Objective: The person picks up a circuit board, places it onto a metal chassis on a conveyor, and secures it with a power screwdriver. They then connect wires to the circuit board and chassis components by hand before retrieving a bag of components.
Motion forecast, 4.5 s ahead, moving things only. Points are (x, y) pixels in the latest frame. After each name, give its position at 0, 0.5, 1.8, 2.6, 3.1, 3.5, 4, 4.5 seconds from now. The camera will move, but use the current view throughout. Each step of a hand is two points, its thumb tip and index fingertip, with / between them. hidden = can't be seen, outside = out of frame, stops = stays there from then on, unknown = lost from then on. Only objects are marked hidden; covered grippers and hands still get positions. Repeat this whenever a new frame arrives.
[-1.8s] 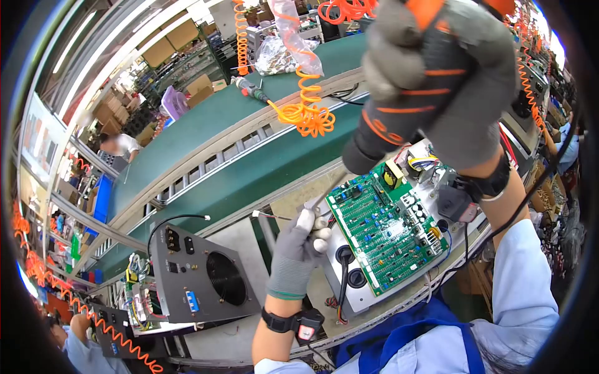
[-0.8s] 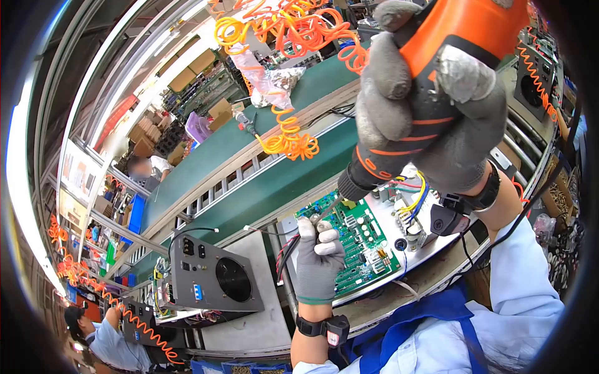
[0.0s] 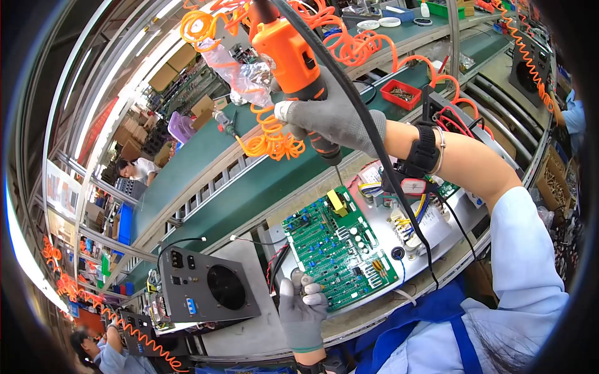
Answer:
orange and black power screwdriver: (299, 82) (265, 93) hidden hidden (546, 265) stops
right hand: (279, 111)/(283, 100) (254, 112)/(255, 107) unknown

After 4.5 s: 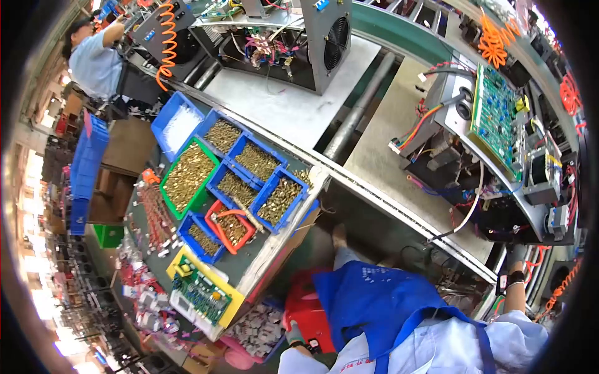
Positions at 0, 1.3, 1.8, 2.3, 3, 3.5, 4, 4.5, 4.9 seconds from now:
black wire with red-sleeved terminal: hidden hidden (516, 225) (516, 225) (516, 225) (511, 225) (493, 223) hidden hidden
left hand: (290, 319)/(286, 327) (337, 239)/(339, 248) (464, 213)/(473, 186) (568, 185)/(567, 177) (519, 235)/(520, 226) (511, 231)/(506, 229) (489, 230)/(486, 228) (481, 227)/(479, 219) (460, 248)/(463, 238)
right hand: (512, 239)/(515, 233) (510, 235)/(510, 232) (509, 236)/(510, 232) (474, 296)/(481, 290) (497, 274)/(506, 268) (470, 297)/(478, 290) (471, 286)/(479, 279) (475, 284)/(481, 277) (482, 331)/(486, 331)

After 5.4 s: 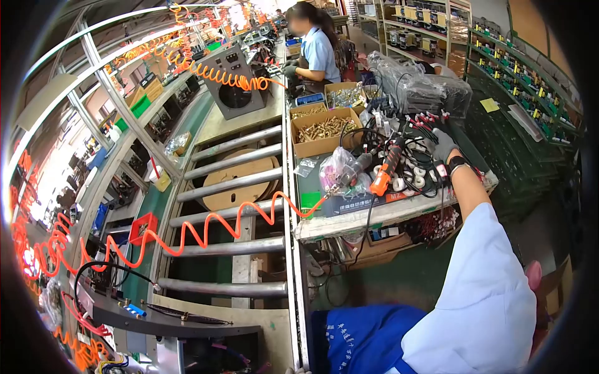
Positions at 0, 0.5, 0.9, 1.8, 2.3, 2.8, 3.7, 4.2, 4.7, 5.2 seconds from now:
left hand: outside/(291, 369) (302, 368)/(296, 362) (304, 361)/(299, 356) outside/(248, 373) unknown
right hand: (433, 131)/(428, 133) (421, 119)/(418, 121) (403, 124)/(403, 129) (427, 274)/(338, 210) unknown

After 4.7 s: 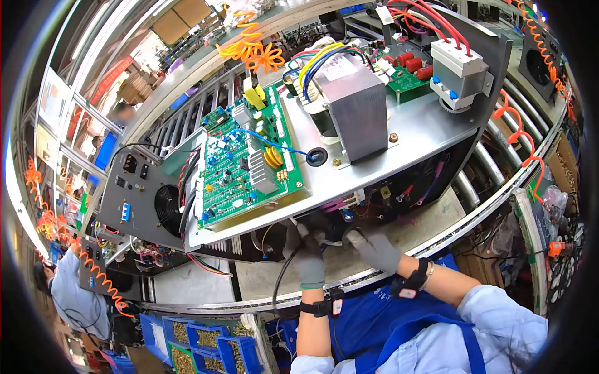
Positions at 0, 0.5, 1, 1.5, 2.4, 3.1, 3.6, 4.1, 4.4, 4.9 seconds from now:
white ring sensor with black cable: (316, 236) (317, 236) (327, 247) (339, 238) (327, 261) (331, 256) (324, 259) (327, 256) (321, 259) (329, 257)
thick white cable with ring terminal: (332, 242) (307, 230) (309, 230) (310, 230) (302, 236) stops
left hand: (302, 225)/(301, 223) (292, 260)/(295, 258) (324, 358)/(327, 322) (343, 222)/(347, 221) (354, 244)/(359, 242) (333, 213)/(338, 213) (331, 217)/(337, 222) (332, 215)/(336, 226) (332, 217)/(337, 223) (336, 212)/(341, 215)
right hand: (349, 238)/(347, 239) (357, 214)/(351, 225) (358, 219)/(350, 226) (357, 243)/(353, 232) (359, 228)/(356, 221) (390, 253)/(389, 235) (401, 258)/(402, 241) (380, 265)/(382, 257) (352, 237)/(349, 210) (328, 224)/(338, 199)

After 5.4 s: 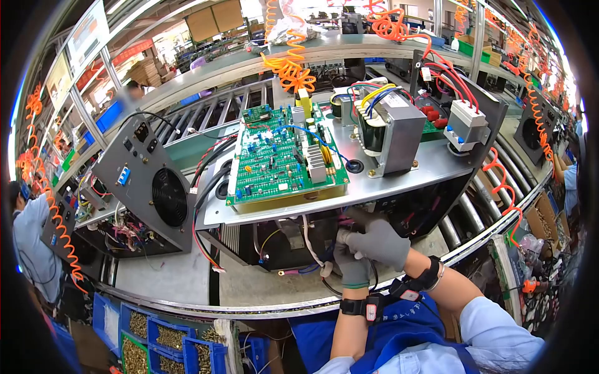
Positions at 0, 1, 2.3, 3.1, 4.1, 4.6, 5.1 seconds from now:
white ring sensor with black cable: (326, 269) (327, 266) (322, 251) (375, 251) (363, 233) (356, 223) (378, 144)
left hand: (342, 235)/(348, 239) (333, 236)/(341, 226) (341, 250)/(335, 241) (356, 219)/(364, 222) (345, 200)/(339, 191) (365, 206)/(360, 208) (342, 205)/(332, 208)
right hand: (344, 236)/(342, 216) (349, 222)/(342, 205) (384, 233)/(386, 230) (377, 157)/(374, 149) (367, 160)/(356, 144) (363, 164)/(355, 145) (355, 91)/(352, 67)

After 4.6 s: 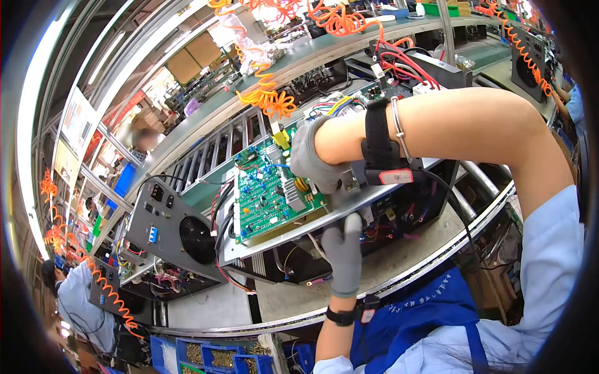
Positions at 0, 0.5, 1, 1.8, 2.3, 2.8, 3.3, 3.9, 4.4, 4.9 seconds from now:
white ring sensor with black cable: (323, 245) (324, 174) (344, 264) (344, 255) (358, 254) stops
thick white cable with ring terminal: (320, 252) (320, 252) (320, 252) (326, 250) (335, 250) stops
dark blue wire with purple-sleeved terminal: (318, 280) (318, 280) (318, 280) (318, 280) (318, 280) (316, 256) (308, 268) (316, 267) (316, 267) hidden
left hand: (351, 217)/(349, 218) (333, 219)/(327, 223) (342, 261)/(344, 259) (342, 254)/(346, 253) (345, 261)/(349, 262) (324, 259)/(328, 260) (319, 271)/(315, 264) (392, 294)/(392, 286) (404, 286)/(405, 276) (293, 362)/(284, 357)
right hand: (334, 184)/(326, 166) (303, 125)/(296, 101) (395, 113)/(388, 90) (357, 251)/(351, 251) (361, 240)/(358, 237) (371, 239)/(365, 233) (388, 258)/(385, 245) (433, 264)/(431, 257) (417, 263)/(416, 258) (383, 303)/(379, 302)

